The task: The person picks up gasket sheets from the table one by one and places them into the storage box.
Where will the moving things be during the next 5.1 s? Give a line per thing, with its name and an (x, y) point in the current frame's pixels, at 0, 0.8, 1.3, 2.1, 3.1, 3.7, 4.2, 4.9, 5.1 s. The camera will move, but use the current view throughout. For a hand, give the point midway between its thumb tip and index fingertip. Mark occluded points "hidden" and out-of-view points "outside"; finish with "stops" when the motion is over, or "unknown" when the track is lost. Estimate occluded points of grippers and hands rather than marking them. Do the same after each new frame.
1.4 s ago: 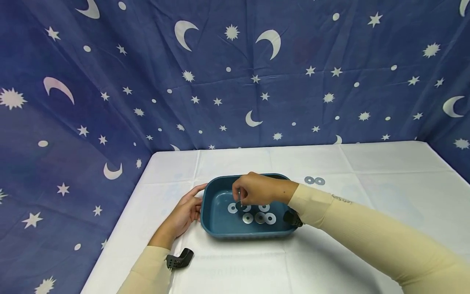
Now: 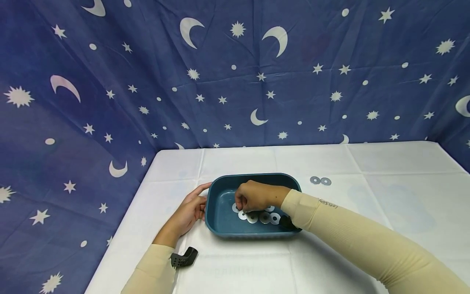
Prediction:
right hand: (242, 210) (253, 195) (283, 187) (308, 176) (322, 178) (324, 182) (325, 183) (325, 187) (325, 188)

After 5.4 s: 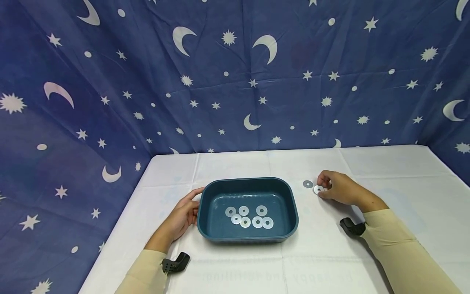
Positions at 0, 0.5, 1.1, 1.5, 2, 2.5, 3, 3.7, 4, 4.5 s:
silver metal washer: (318, 189) (318, 190) (319, 192) (315, 193) (306, 189) (285, 189) (272, 197) (271, 208) stops
right hand: (317, 191) (319, 189) (317, 189) (313, 191) (305, 187) (284, 187) (270, 197) (268, 207) stops

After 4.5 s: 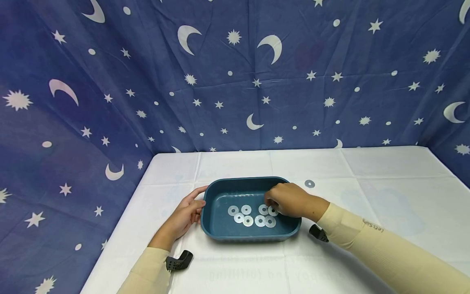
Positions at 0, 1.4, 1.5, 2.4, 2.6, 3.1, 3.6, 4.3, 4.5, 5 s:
right hand: (270, 206) (301, 181) (304, 181) (307, 183) stops

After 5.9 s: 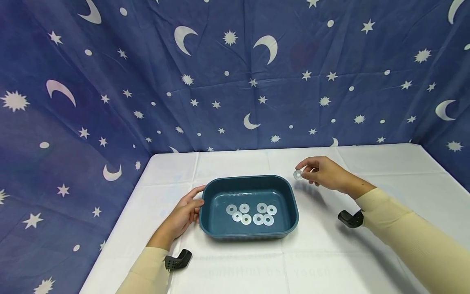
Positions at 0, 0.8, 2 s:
silver metal washer: (299, 175) (273, 179) (231, 194)
right hand: (299, 173) (273, 176) (232, 191)

